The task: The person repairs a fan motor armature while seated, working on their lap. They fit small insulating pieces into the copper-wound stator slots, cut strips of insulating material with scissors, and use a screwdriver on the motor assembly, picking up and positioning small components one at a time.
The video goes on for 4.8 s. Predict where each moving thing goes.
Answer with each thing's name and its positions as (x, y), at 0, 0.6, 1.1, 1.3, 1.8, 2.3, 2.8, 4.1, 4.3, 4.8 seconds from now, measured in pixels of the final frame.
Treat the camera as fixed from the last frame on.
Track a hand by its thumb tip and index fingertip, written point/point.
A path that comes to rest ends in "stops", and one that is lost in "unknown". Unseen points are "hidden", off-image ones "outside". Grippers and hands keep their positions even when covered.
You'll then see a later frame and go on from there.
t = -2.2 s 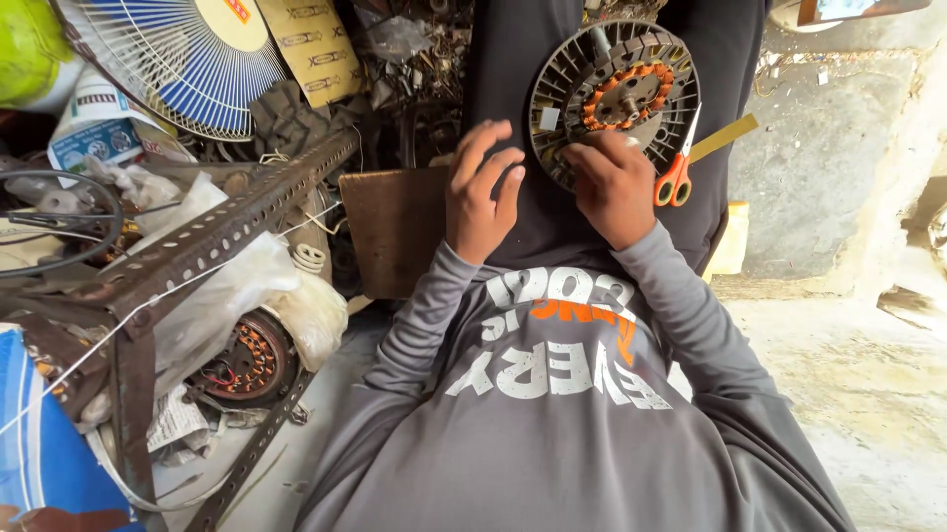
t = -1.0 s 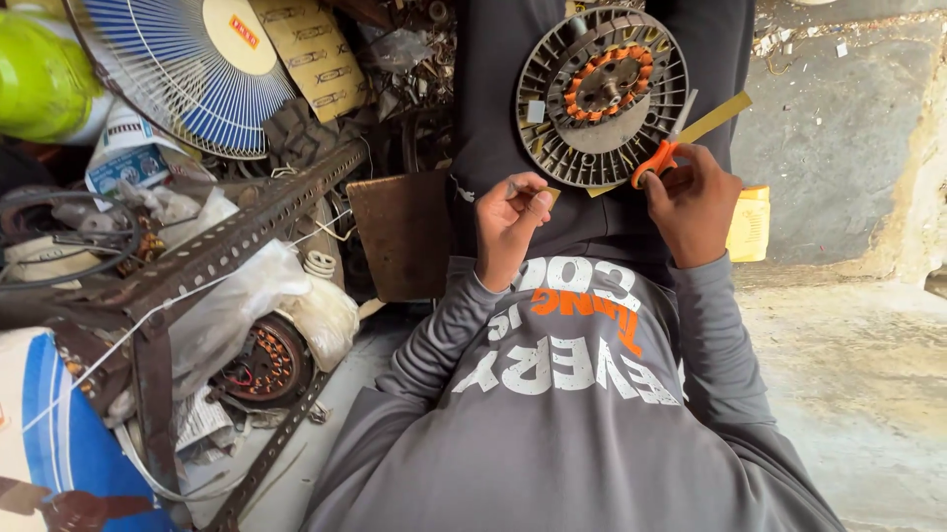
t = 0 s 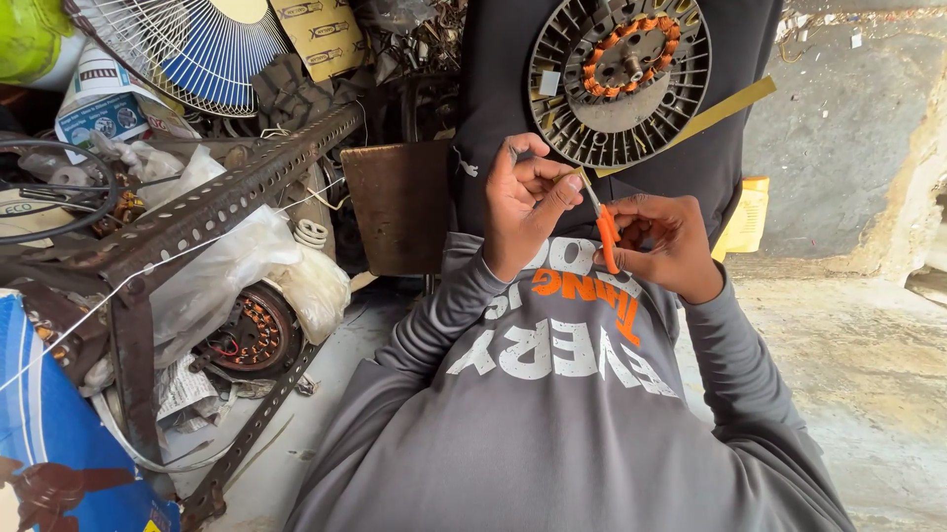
orange-handled scissors: (604, 222) (610, 224) (615, 218) (676, 168) (666, 129) (646, 92) stops
small yellowish insulating paper piece: (577, 177) (577, 177) (579, 180) (569, 174) (522, 158) (567, 153) (631, 155) (656, 157) (658, 155) (678, 146)
left hand: (575, 180)/(548, 152) (575, 176)/(546, 158) (579, 178)/(550, 156) (570, 175)/(544, 145) (517, 161)/(520, 158) (400, 43)/(422, 61) (340, 53)/(324, 59) outside outside outside
right hand: (601, 253)/(600, 211) (608, 255)/(605, 217) (617, 244)/(611, 214) (649, 184)/(662, 158) (682, 151)/(674, 140) (571, 154)/(575, 138) (634, 165)/(635, 155) (665, 161)/(671, 155) (666, 164)/(672, 157) (673, 162)/(682, 156)

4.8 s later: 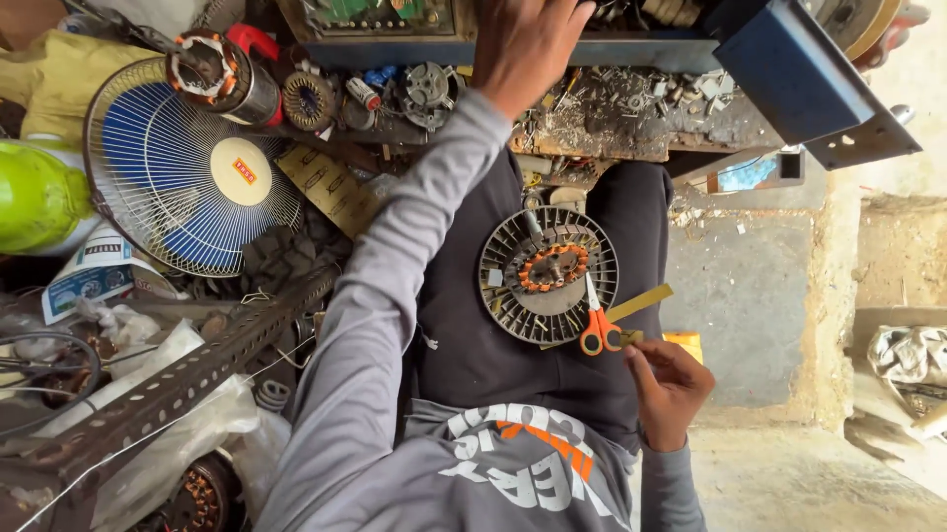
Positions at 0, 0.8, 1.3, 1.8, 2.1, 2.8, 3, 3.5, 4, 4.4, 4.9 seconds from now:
orange-handled scissors: (596, 321) (596, 321) (596, 321) (596, 321) (596, 321) (596, 321) (596, 321) (596, 321) (623, 308) (618, 311) (543, 400)
small yellowish insulating paper piece: (632, 338) (572, 358) (561, 355) (561, 345) (560, 347) (561, 352) (563, 352) (561, 363) (549, 358) (528, 360) (517, 354)
left hand: (582, 6)/(572, 4) (555, 347)/(545, 319) (550, 349)/(557, 341) (550, 355)/(542, 322) (549, 356)/(542, 320) (551, 361)/(542, 323) (552, 363)/(542, 323) (555, 374)/(556, 360) (545, 357)/(541, 365) (523, 358)/(523, 368) (509, 352)/(516, 355)
right hand: (630, 352)/(637, 347) (585, 365)/(597, 339) (566, 360)/(573, 348) (572, 353)/(580, 340) (573, 354)/(579, 345) (572, 356)/(581, 347) (572, 356)/(582, 348) (579, 361)/(586, 357) (624, 331)/(631, 316) (611, 325)/(620, 306) (550, 439)/(539, 388)

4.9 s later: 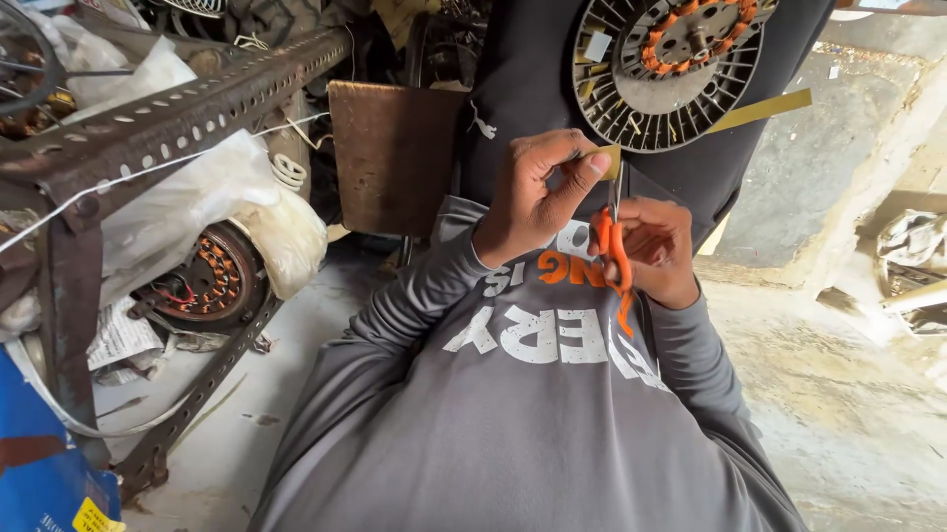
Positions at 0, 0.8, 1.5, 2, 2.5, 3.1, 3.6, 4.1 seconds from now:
orange-handled scissors: (613, 228) (614, 224) (644, 214) (628, 226) (664, 234) (681, 226) (679, 219) (675, 219)
small yellowish insulating paper piece: (608, 161) (606, 167) (603, 171) (606, 184) (607, 205) (609, 202) (605, 200) (602, 207)
left hand: (603, 155)/(602, 165) (605, 162)/(597, 178) (603, 166)/(588, 185) (608, 179)/(591, 196) (612, 207)/(591, 214) (620, 205)/(595, 208) (614, 199)/(586, 211) (610, 207)/(589, 215)
right hand: (606, 271)/(600, 216) (599, 254)/(600, 211) (636, 242)/(635, 197) (623, 259)/(614, 213) (683, 260)/(654, 214) (708, 258)/(672, 216) (703, 241)/(671, 204) (697, 240)/(674, 206)

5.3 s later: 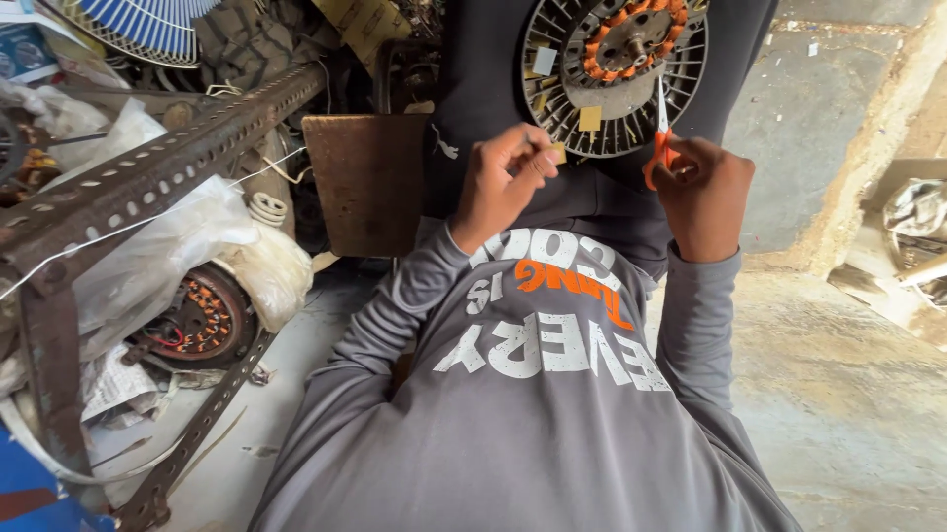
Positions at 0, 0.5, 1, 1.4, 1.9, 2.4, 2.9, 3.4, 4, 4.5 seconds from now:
small yellowish insulating paper piece: (556, 152) (600, 190) (592, 208) (596, 202) (605, 220) (601, 225) (604, 228) (595, 223) stops
left hand: (559, 152)/(552, 152) (582, 202)/(598, 187) (576, 191)/(583, 209) (595, 204)/(589, 203) (604, 224)/(596, 220) (598, 226)/(592, 227) (602, 230)/(592, 234) (598, 226)/(590, 226) (595, 223)/(587, 225) (596, 218)/(587, 217)
right hand: (657, 164)/(665, 141) (611, 201)/(602, 187) (600, 210)/(601, 204) (606, 205)/(607, 197) (618, 221)/(612, 208) (610, 232)/(605, 225) (605, 226)/(604, 224) (603, 216)/(599, 220) (597, 223)/(589, 228) (595, 219)/(594, 222)

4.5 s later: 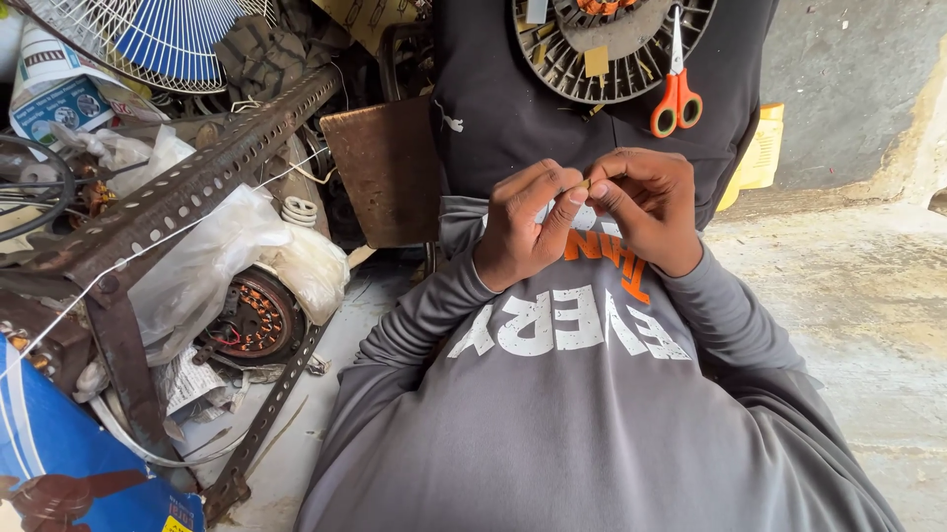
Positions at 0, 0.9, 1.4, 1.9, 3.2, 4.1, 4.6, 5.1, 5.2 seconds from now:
left hand: (583, 187)/(577, 187) (575, 171)/(573, 172) (575, 177)/(576, 179) (596, 195)/(591, 190) (596, 184)/(591, 193) (595, 174)/(591, 181) (596, 167)/(586, 167) (574, 141)/(581, 160) (572, 141)/(580, 162)
right hand: (590, 187)/(590, 191) (592, 169)/(592, 157) (590, 178)/(594, 172) (611, 197)/(603, 188) (605, 193)/(599, 190) (594, 179)/(591, 181) (593, 172)/(594, 169) (592, 173)/(591, 175) (597, 165)/(584, 164)

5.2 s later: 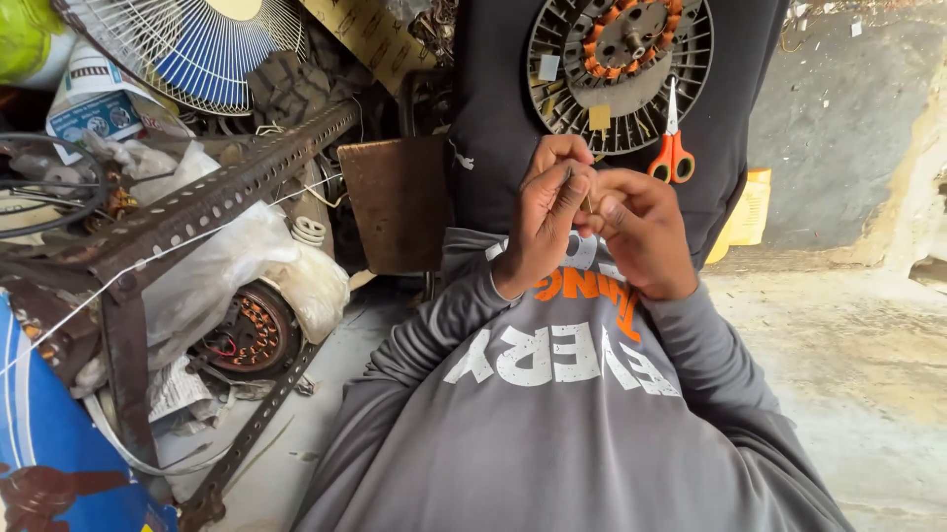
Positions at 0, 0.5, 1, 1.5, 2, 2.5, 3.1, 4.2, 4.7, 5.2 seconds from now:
fan motor with copper-wound stator: (620, 59) (620, 59) (620, 59) (620, 59) (620, 59) (582, 96) (583, 98) (582, 99) (589, 93) (584, 85)
small yellowish insulating paper piece: (587, 204) (584, 200) (590, 200) (568, 182) (550, 116) (586, 64) (583, 68) hidden hidden hidden
left hand: (580, 173)/(586, 193) (579, 197)/(575, 196) (576, 206)/(571, 204) (556, 185)/(552, 185) (543, 121)/(543, 112) (535, 45)/(549, 22) (550, 50)/(550, 10) (564, 61)/(533, 21) (561, 51)/(524, 23) (561, 42)/outside
right hand: (602, 197)/(589, 195) (582, 204)/(588, 200) (591, 208)/(594, 208) (584, 187)/(578, 194) (549, 132)/(553, 111) (580, 68)/(596, 57) (582, 66)/(597, 49) (584, 49)/(587, 15) (592, 61)/(595, 22) (585, 39)/outside

